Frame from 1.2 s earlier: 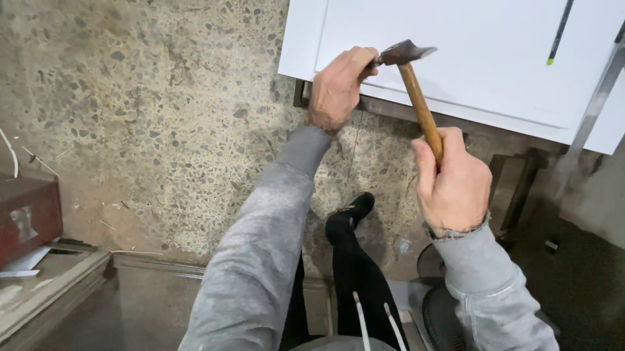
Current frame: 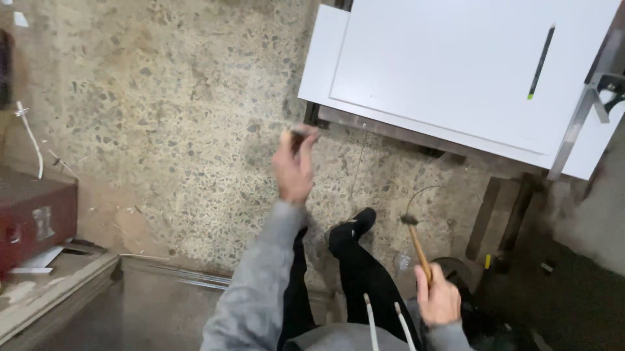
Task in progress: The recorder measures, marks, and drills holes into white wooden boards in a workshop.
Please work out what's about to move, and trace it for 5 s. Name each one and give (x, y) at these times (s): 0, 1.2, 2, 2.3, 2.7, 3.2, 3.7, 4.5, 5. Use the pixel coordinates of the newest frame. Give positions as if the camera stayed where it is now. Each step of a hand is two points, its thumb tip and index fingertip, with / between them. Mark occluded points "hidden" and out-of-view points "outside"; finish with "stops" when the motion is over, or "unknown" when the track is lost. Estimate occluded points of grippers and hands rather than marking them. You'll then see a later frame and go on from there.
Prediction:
hammer with wooden handle: (419, 250) outside outside stops
metal center punch: (297, 140) (94, 4) outside outside outside stops
left hand: (304, 142)/(305, 138) (140, 37)/(142, 33) outside outside outside outside outside outside outside
right hand: (417, 272)/(424, 274) outside outside outside outside outside outside outside outside

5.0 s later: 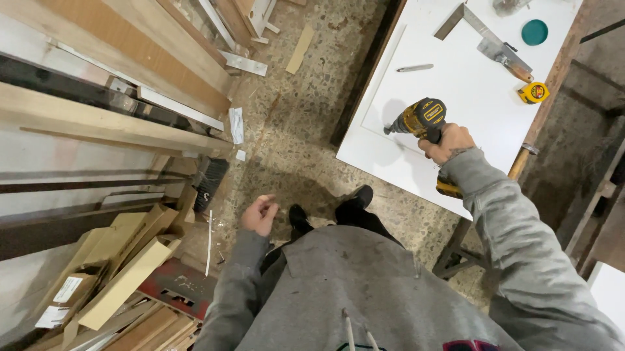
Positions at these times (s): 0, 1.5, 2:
yellow and black cordless drill: (426, 120) (433, 116) (436, 111)
left hand: (276, 204)/(275, 195) (451, 102)/(447, 107) (453, 99)/(447, 108)

